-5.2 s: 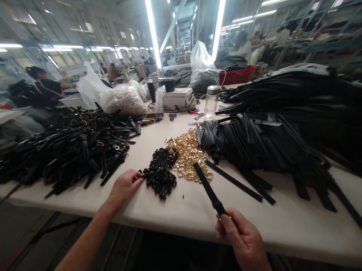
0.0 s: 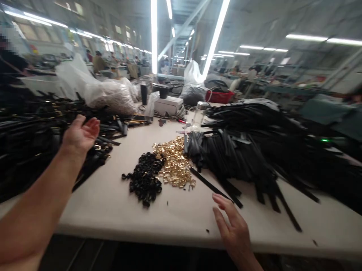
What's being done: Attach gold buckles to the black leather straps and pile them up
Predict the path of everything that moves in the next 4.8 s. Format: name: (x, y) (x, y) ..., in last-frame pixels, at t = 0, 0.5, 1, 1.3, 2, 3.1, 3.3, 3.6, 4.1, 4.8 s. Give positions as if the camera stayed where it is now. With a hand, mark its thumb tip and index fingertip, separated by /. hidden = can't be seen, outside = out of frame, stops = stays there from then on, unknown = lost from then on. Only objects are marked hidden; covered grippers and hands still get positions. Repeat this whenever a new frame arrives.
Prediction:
black leather strap: (210, 186) (210, 183) (198, 227) (199, 246) (207, 212) (207, 236) (201, 244) (192, 237) (197, 237) (208, 220)
small black keeper loop: hidden hidden hidden hidden hidden hidden hidden hidden (156, 196) (184, 199)
left hand: (84, 121)/(99, 120) (163, 214)/(161, 205) (182, 222)/(175, 209) (184, 227)/(175, 220) (187, 207)/(177, 200) (198, 264)/(197, 267) (187, 236)/(184, 244) (182, 228)/(178, 241) (157, 199)/(159, 198) (185, 199)/(179, 198)
right hand: (218, 208)/(214, 197) (212, 185)/(211, 188) (212, 227)/(209, 238) (204, 244)/(201, 242) (203, 224)/(201, 208) (207, 237)/(205, 243) (203, 241)/(201, 247) (189, 237)/(185, 230) (196, 236)/(191, 240) (207, 217)/(202, 220)

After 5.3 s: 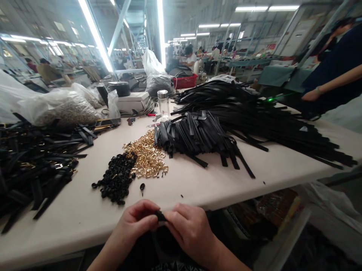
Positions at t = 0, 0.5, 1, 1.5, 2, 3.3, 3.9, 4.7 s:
black leather strap: (164, 218) (167, 226) (181, 197) (182, 194) (182, 193) (171, 199) (172, 204) (163, 200)
gold buckle: hidden hidden hidden (140, 171) (139, 168) (168, 195) (169, 200) (165, 200)
left hand: (159, 217)/(157, 212) (164, 229)/(167, 232) (145, 187)/(144, 192) (137, 176)/(140, 175) (140, 170)/(138, 172) (166, 196)/(163, 191) (167, 203)/(164, 201) (164, 202)/(162, 200)
right hand: (166, 220)/(165, 222) (165, 235)/(160, 217) (183, 200)/(182, 211) (185, 195)/(183, 206) (184, 195)/(183, 205) (171, 202)/(167, 209) (168, 206)/(165, 215) (169, 206)/(164, 212)

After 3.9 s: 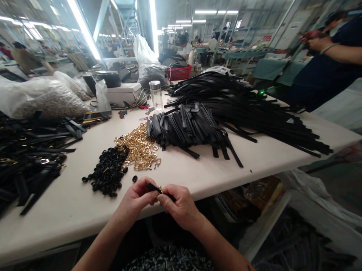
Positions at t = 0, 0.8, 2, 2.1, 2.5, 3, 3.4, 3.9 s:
black leather strap: (162, 193) (154, 190) (156, 194) (155, 195) (156, 194) (156, 210) (152, 216) (150, 176)
gold buckle: (159, 190) (156, 190) (157, 194) (156, 197) (157, 194) (156, 205) (149, 212) (146, 185)
left hand: (158, 193)/(155, 192) (155, 192)/(153, 190) (153, 194)/(152, 193) (153, 193)/(151, 193) (152, 195)/(153, 191) (153, 210)/(159, 198) (151, 215)/(146, 216) (146, 186)/(147, 188)
right hand: (159, 195)/(156, 204) (160, 196)/(155, 201) (157, 199)/(153, 208) (157, 202)/(151, 210) (159, 199)/(159, 208) (157, 208)/(165, 219) (153, 211)/(167, 213) (146, 192)/(147, 183)

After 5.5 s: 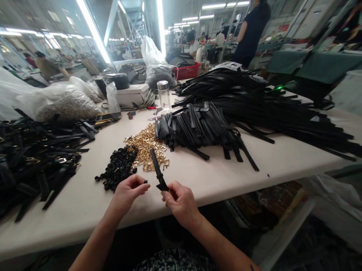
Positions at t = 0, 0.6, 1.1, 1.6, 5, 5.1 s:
small black keeper loop: (145, 182) (158, 185) (162, 190) (167, 190) hidden hidden
left hand: (149, 185)/(143, 188) (158, 189)/(155, 184) (161, 192)/(162, 188) (165, 192)/(167, 190) unknown
right hand: (163, 192)/(164, 196) (162, 191)/(162, 195) (164, 195)/(165, 200) (165, 196)/(160, 194) (205, 155)/(202, 161) (204, 164)/(199, 174)

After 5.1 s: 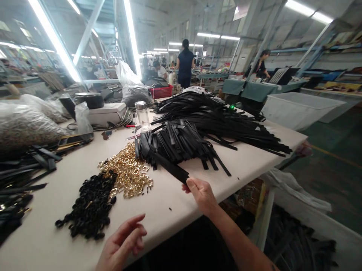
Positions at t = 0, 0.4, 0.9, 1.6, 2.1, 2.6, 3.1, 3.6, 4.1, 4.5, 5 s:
black leather strap: (173, 169) (156, 223) (161, 233) (164, 236) (165, 239) (156, 234) (166, 218) (167, 216) (161, 218) stops
small black keeper loop: hidden hidden hidden hidden hidden hidden hidden (105, 196) (134, 200) (145, 207) (149, 212)
left hand: (140, 227)/(144, 217) (131, 216)/(134, 210) (145, 225)/(141, 224) (154, 236)/(158, 233) (154, 236)/(153, 249) (154, 234)/(155, 241) (101, 210)/(104, 207) (106, 197)/(101, 201) (135, 197)/(130, 195) (146, 210)/(141, 212) (150, 216)/(145, 220)
right hand: (187, 178)/(183, 189) (182, 223)/(185, 248) (158, 240)/(157, 226) (162, 234)/(162, 243) (171, 237)/(170, 242) (160, 233)/(156, 235) (165, 216)/(165, 220) (164, 215)/(164, 220) (159, 216)/(158, 221) stops

